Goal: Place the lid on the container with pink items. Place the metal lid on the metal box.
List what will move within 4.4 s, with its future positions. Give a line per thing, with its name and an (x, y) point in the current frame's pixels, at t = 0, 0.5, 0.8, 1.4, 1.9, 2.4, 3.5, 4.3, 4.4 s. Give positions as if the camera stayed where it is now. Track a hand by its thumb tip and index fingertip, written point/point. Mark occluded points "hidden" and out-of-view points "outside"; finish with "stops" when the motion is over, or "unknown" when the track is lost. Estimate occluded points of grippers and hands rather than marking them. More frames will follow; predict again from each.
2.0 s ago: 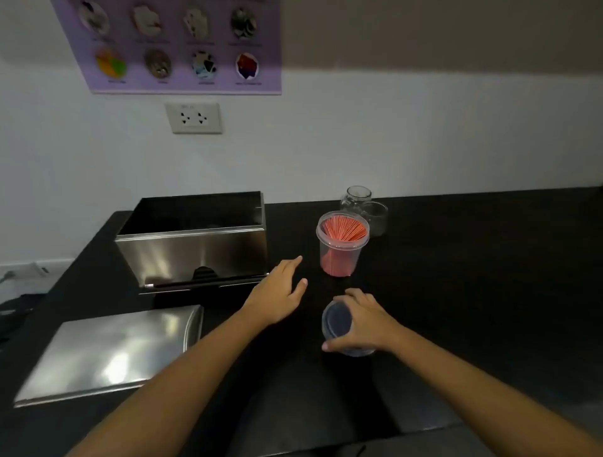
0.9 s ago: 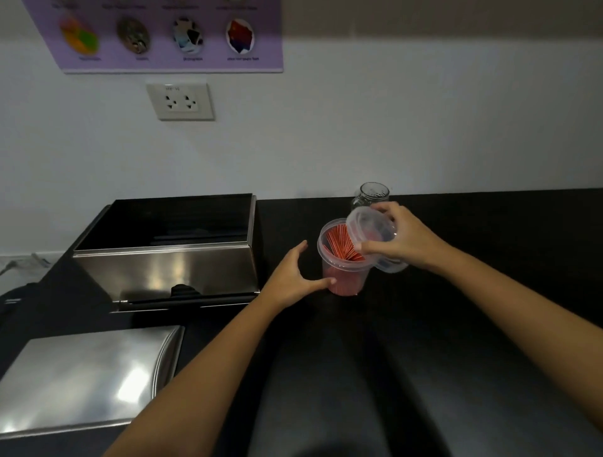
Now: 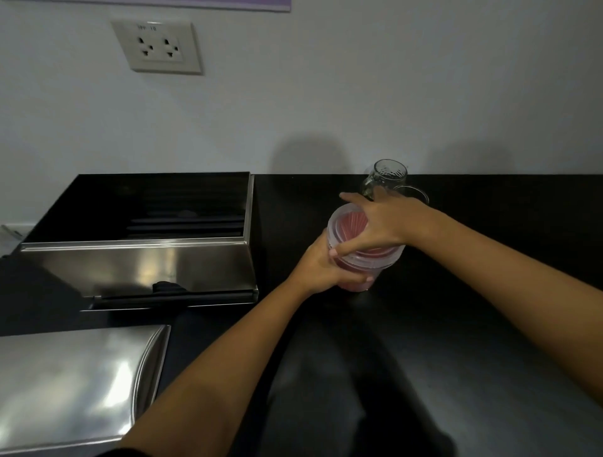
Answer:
left hand: (369, 279)/(353, 227) (371, 282)/(355, 226) (366, 284)/(349, 226) (366, 284)/(354, 235) (366, 285)/(354, 230) (364, 287)/(354, 234) (320, 320)/(310, 285) (1, 379)/outside outside
right hand: (332, 252)/(339, 195) (335, 263)/(339, 203) (357, 273)/(326, 212) (315, 238)/(361, 202) (330, 255)/(340, 209) (346, 272)/(344, 200) (345, 224)/(354, 182) (141, 353)/(166, 315) (138, 354)/(169, 318)

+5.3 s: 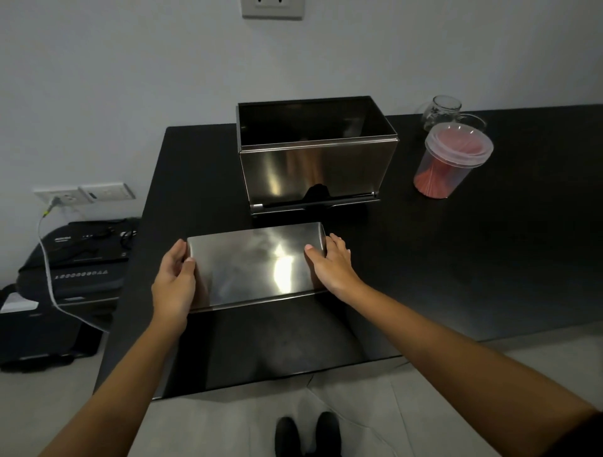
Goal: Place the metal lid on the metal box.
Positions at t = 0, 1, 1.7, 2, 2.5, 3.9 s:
stainless steel lid: (257, 265) (277, 193) (319, 95) (310, 110) (307, 123) (310, 127)
left hand: (188, 259)/(181, 240) (178, 196)/(171, 176) (238, 89)/(247, 82) (236, 104)/(246, 95) (239, 112)/(237, 112) (233, 111)/(242, 118)
right hand: (307, 244)/(321, 234) (341, 167)/(362, 143) (371, 65)/(380, 64) (360, 84)/(370, 82) (362, 96)/(372, 95) (373, 84)/(367, 102)

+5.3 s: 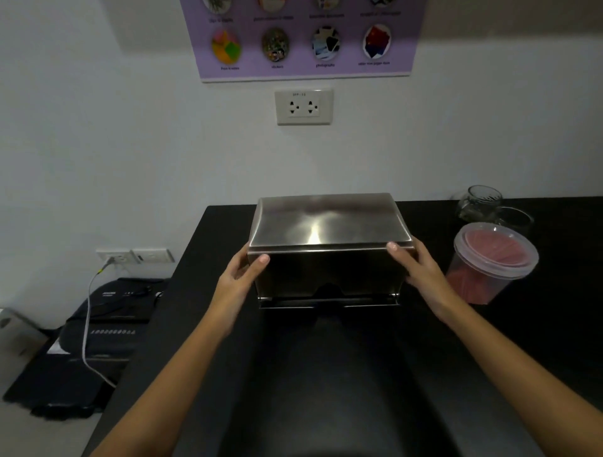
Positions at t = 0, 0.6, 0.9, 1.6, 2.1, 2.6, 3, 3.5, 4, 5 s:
stainless steel lid: (328, 221) (329, 221) (329, 221) (327, 222) (308, 207) (290, 183) (283, 171) stops
stainless steel dispenser box: (329, 263) (330, 262) (330, 262) (328, 262) (310, 245) (292, 216) (285, 202) stops
left hand: (266, 259)/(260, 243) (272, 281)/(258, 254) (273, 281)/(259, 260) (272, 279)/(258, 256) (258, 259)/(246, 241) (245, 229)/(238, 217) (241, 214)/(236, 204) (240, 211)/(234, 203) (239, 211)/(232, 206) (268, 249)/(270, 253)
right hand: (391, 247)/(393, 230) (376, 276)/(396, 243) (373, 280)/(393, 249) (377, 279)/(394, 252) (354, 261)/(371, 237) (329, 227)/(347, 209) (319, 213)/(333, 198) (318, 210)/(332, 196) (327, 203)/(337, 192) (340, 248)/(352, 239)

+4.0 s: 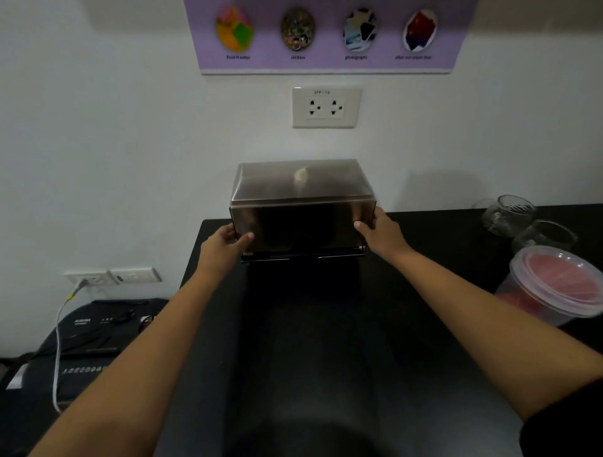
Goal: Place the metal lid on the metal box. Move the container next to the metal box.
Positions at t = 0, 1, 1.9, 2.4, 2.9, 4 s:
round clear plastic lid: (560, 279) (560, 279) (560, 279) (502, 245) (464, 204) (456, 188)
clear plastic container of pink sticks: (540, 298) (540, 298) (532, 300) (485, 270) (452, 227) (445, 211)
left hand: (251, 233)/(239, 225) (290, 280)/(291, 284) (538, 309)/(490, 269) (493, 264)/(458, 251) (451, 213)/(436, 214) (439, 200)/(429, 201)
right hand: (356, 221)/(363, 207) (381, 280)/(389, 265) (559, 337)/(578, 288) (500, 286)/(509, 254) (461, 237)/(471, 216) (450, 220)/(463, 203)

